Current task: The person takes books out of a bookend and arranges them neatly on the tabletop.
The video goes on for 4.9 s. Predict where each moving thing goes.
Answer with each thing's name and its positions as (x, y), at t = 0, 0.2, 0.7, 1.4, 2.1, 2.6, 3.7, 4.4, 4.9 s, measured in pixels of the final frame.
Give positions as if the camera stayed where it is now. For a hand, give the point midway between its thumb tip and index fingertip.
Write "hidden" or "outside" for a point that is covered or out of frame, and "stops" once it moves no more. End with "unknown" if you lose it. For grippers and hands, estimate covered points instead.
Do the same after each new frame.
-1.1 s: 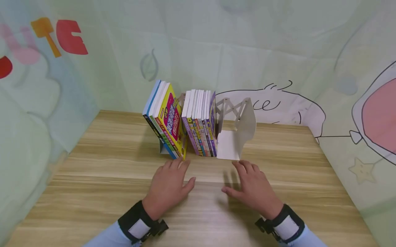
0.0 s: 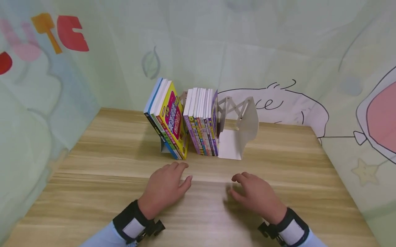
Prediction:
purple book with yellow title panel: (214, 122) (214, 122) (214, 122) (214, 122) (214, 122) (214, 122) (215, 121) (225, 124) (224, 126)
left hand: (182, 171) (183, 170) (200, 149) (214, 128) (217, 111) (210, 115) (213, 122) (218, 127) (217, 129)

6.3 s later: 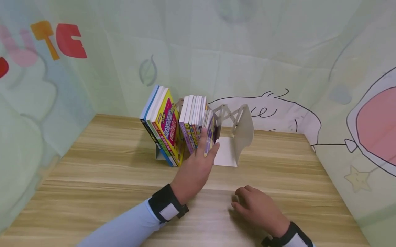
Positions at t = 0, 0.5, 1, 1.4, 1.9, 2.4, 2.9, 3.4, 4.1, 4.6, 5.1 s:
purple book with yellow title panel: (210, 137) (207, 146) (208, 169) (217, 194) (219, 196) (221, 193) (238, 183) (271, 166) (287, 154) (277, 161) (274, 164)
left hand: (206, 152) (200, 159) (192, 174) (196, 192) (197, 192) (198, 184) (196, 180) (193, 182) (191, 185) stops
right hand: (226, 198) (227, 197) (232, 181) (225, 184) (228, 194) (233, 192) (248, 182) (278, 167) (296, 159) (287, 162) (284, 164)

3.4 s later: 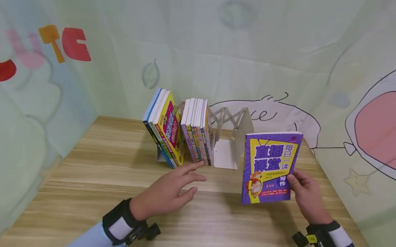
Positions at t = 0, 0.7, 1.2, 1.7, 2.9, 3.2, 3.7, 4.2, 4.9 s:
purple book with yellow title panel: (270, 167) (287, 156) (277, 163) (274, 166) stops
left hand: (195, 183) (192, 186) (192, 187) (191, 189) (193, 188) (193, 188) (193, 187) (194, 189) (195, 191)
right hand: (278, 169) (296, 161) (287, 164) (284, 166) (277, 167) (265, 169) (240, 183) (225, 190) (222, 196)

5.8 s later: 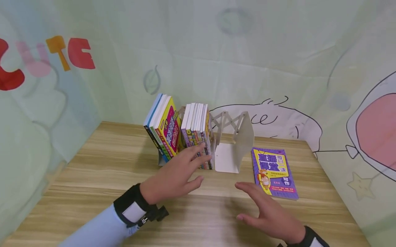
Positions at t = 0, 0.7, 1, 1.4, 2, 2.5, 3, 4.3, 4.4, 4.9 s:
lavender book with red title banner and cartoon figures: (206, 135) (206, 135) (206, 135) (206, 135) (210, 135) (210, 135) (213, 136) (217, 137) stops
left hand: (200, 165) (207, 129) (207, 121) (204, 124) (205, 127) (206, 130) (211, 134) (212, 140) (211, 141) (211, 148)

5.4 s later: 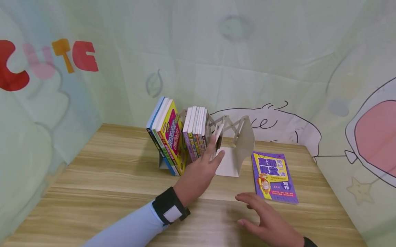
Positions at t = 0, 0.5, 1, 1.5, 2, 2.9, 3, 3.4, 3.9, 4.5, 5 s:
lavender book with red title banner and cartoon figures: (215, 144) (208, 149) (206, 159) (215, 184) (219, 207) (227, 200) (231, 197) (241, 187) (276, 165) (282, 167) (275, 175)
left hand: (210, 158) (203, 164) (191, 173) (193, 190) (199, 203) (195, 185) (194, 182) (190, 180) (190, 183) (187, 186) (187, 187)
right hand: (227, 206) (228, 206) (230, 204) (236, 192) (230, 208) (240, 200) (243, 198) (253, 190) (285, 171) (291, 173) (285, 176)

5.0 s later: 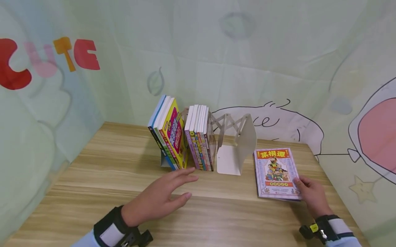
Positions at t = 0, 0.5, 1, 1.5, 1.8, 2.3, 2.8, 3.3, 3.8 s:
left hand: (188, 185) (188, 186) (189, 188) (192, 187) (194, 187) (197, 187) (198, 187) (208, 153) (213, 129)
right hand: (287, 175) (288, 175) (288, 178) (270, 175) (252, 179) (234, 187) (228, 192) (232, 192) (231, 191)

